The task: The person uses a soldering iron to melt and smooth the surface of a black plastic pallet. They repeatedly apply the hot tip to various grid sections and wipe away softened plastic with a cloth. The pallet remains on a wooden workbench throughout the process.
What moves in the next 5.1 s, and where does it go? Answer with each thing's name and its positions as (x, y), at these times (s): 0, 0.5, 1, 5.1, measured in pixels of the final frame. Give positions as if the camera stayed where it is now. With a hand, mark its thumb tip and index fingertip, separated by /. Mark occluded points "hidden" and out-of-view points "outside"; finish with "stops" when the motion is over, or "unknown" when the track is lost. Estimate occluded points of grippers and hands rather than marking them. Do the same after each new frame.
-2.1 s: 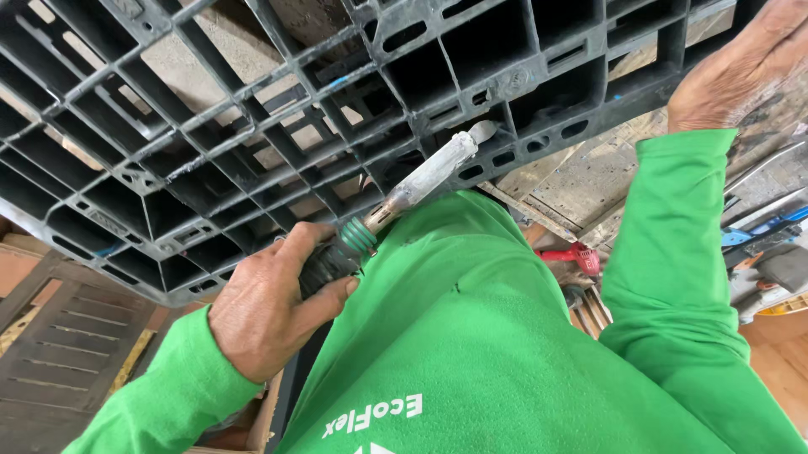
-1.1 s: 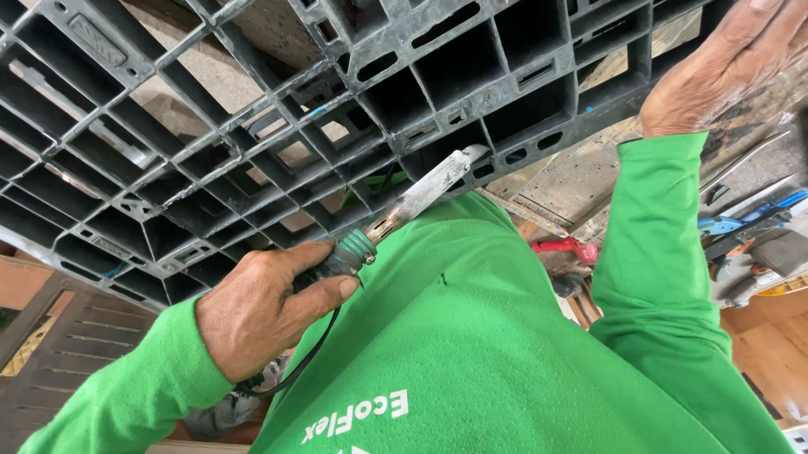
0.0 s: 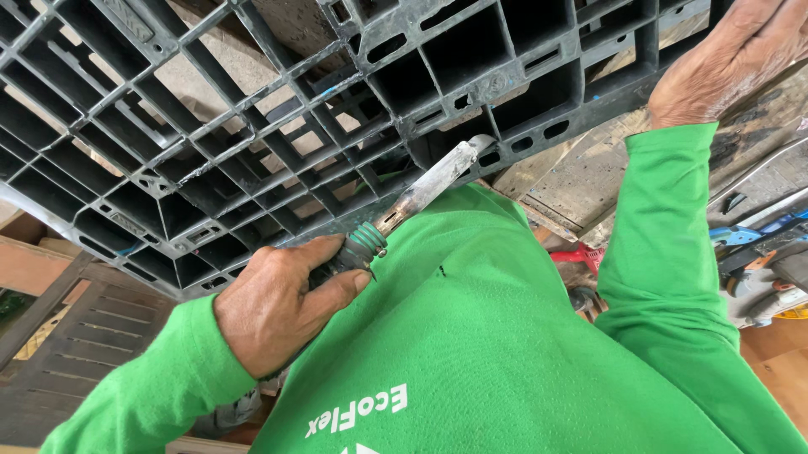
soldering iron with green and black handle: (385, 224) (392, 211) (392, 221) (494, 164)
left hand: (369, 280)/(359, 259) (377, 263)/(354, 236) (381, 281)/(356, 249) (386, 194)/(426, 124)

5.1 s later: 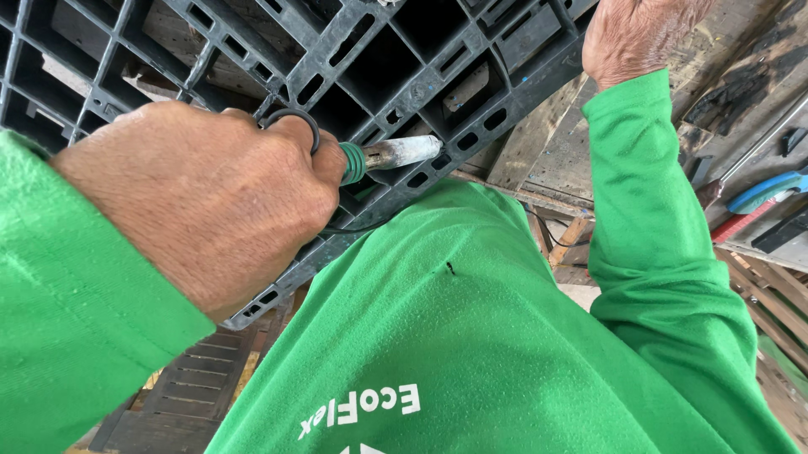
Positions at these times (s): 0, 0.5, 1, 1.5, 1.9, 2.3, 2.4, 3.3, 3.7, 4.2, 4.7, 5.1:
soldering iron with green and black handle: (369, 158) (357, 164) (314, 193) (548, 234) (525, 243) (498, 258) (494, 261) (527, 240) (527, 239) (500, 258) (489, 252) (482, 257)
left hand: (263, 202)/(294, 140) (273, 233)/(281, 152) (339, 272)/(278, 225) (494, 336)/(480, 236) (334, 193)/(307, 167) (382, 209)/(364, 174) (385, 209)/(368, 175) (384, 207)/(357, 189) (378, 207)/(355, 193) (367, 208)/(346, 192) (355, 208)/(337, 194) (351, 204)/(333, 192)

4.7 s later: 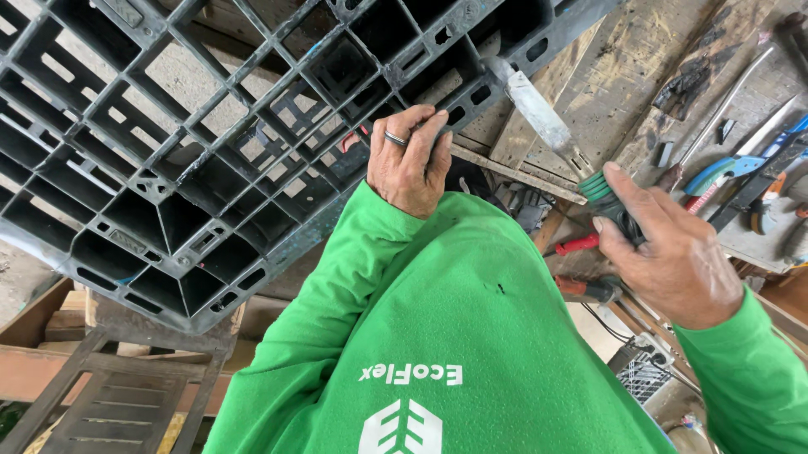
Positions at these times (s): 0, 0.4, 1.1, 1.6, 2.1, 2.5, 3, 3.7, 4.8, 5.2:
soldering iron with green and black handle: (582, 169) (583, 169) (583, 142) (578, 147) (589, 169) (552, 187) (566, 185) (560, 197) (605, 190) (573, 206)
left hand: (446, 134)/(440, 111) (441, 131)/(435, 110) (435, 126)/(432, 107) (432, 128)/(430, 106) (430, 129)/(433, 106) (436, 134)/(442, 111) (440, 132)/(447, 111) (444, 134)/(450, 107) (496, 125)/(455, 102) (485, 125)/(459, 99)
right hand: (603, 230)/(612, 165) (614, 243)/(590, 187) (654, 208)/(593, 165) (636, 231)/(587, 170) (624, 239)/(613, 178) (587, 247)/(578, 197) (593, 246)/(588, 197) (594, 250)/(586, 200) (598, 258)/(614, 198) (597, 247)/(599, 208)

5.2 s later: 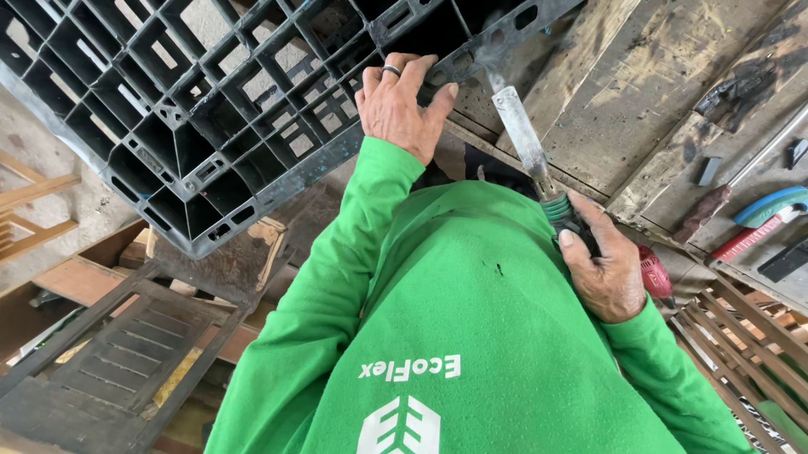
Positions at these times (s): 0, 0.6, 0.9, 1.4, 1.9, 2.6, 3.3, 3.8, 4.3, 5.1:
soldering iron with green and black handle: (547, 189) (540, 191) (532, 185) (525, 173) (530, 168) (530, 173) (534, 165) (524, 170) (525, 178) (555, 148)
left hand: (455, 87)/(432, 58) (423, 98)/(418, 66) (423, 102)/(416, 73) (402, 110)/(415, 84) (395, 120)/(377, 85) (404, 127)/(384, 88) (399, 126)/(380, 87) (395, 125)/(378, 82) (398, 125)/(383, 82) (396, 124)/(373, 72)
right hand: (565, 236)/(576, 194) (543, 248)/(563, 200) (555, 236)/(544, 201) (559, 212)/(537, 178) (553, 228)/(562, 181) (543, 230)/(557, 182) (545, 226)/(561, 178) (539, 226)/(549, 178) (538, 230)/(546, 185) (580, 204)/(581, 157)

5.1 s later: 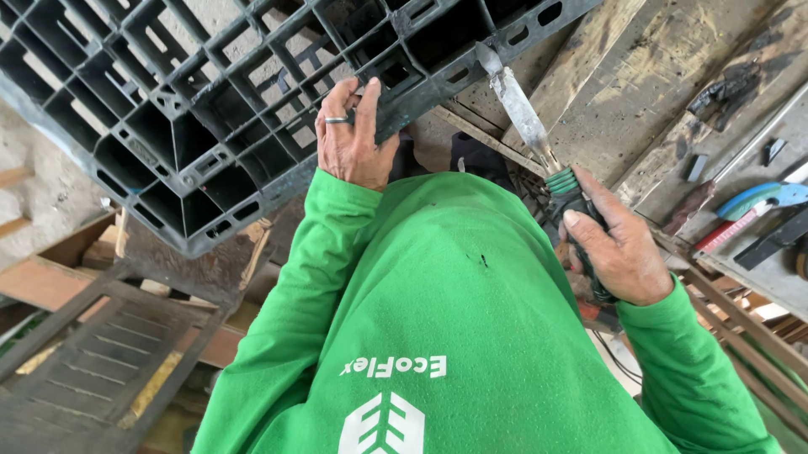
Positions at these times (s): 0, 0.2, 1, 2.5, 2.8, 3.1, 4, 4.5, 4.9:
soldering iron with green and black handle: (550, 164) (557, 166) (579, 150) (477, 160) (482, 151) (498, 157) (496, 178) (492, 181) (430, 162)
small grey-white cloth wad: hidden hidden hidden hidden hidden hidden (426, 49) (419, 34) (414, 17)
left hand: (394, 133)/(373, 82) (392, 127)/(371, 79) (403, 131)/(374, 85) (385, 53)/outside unknown
right hand: (573, 220)/(575, 173) (587, 219)/(580, 172) (619, 200)/(602, 152) (478, 221)/(493, 175) (478, 216)/(499, 167) (492, 219)/(513, 170) (484, 234)/(507, 190) (479, 233)/(471, 201) (427, 206)/(411, 185)

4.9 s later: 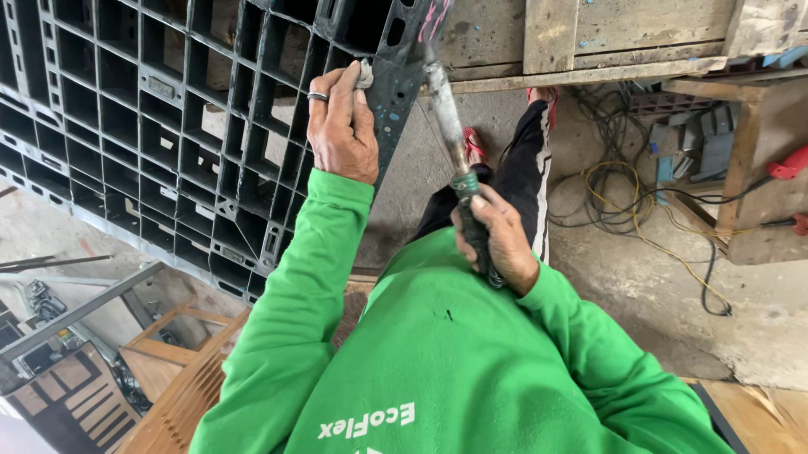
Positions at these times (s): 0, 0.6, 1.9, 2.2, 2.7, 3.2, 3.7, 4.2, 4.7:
soldering iron with green and black handle: (460, 161) (452, 158) (461, 150) (464, 150) (464, 148) (459, 150) (454, 162) (445, 151) (442, 156)
small grey-white cloth wad: (364, 74) (365, 72) (358, 67) (355, 64) (355, 60) (353, 60) (356, 62) (354, 57) (353, 56)
left hand: (359, 90)/(359, 61) (357, 89)/(358, 59) (355, 82)/(354, 53) (354, 82)/(352, 52) (354, 80)/(352, 50) (352, 77)/(350, 47) stops
right hand: (477, 200)/(458, 190) (465, 191)/(446, 175) (472, 187)/(461, 165) (474, 186)/(464, 165) (474, 186)/(462, 166) (467, 188)/(458, 165) (465, 198)/(452, 180) (453, 188)/(439, 173) (450, 190)/(435, 178)

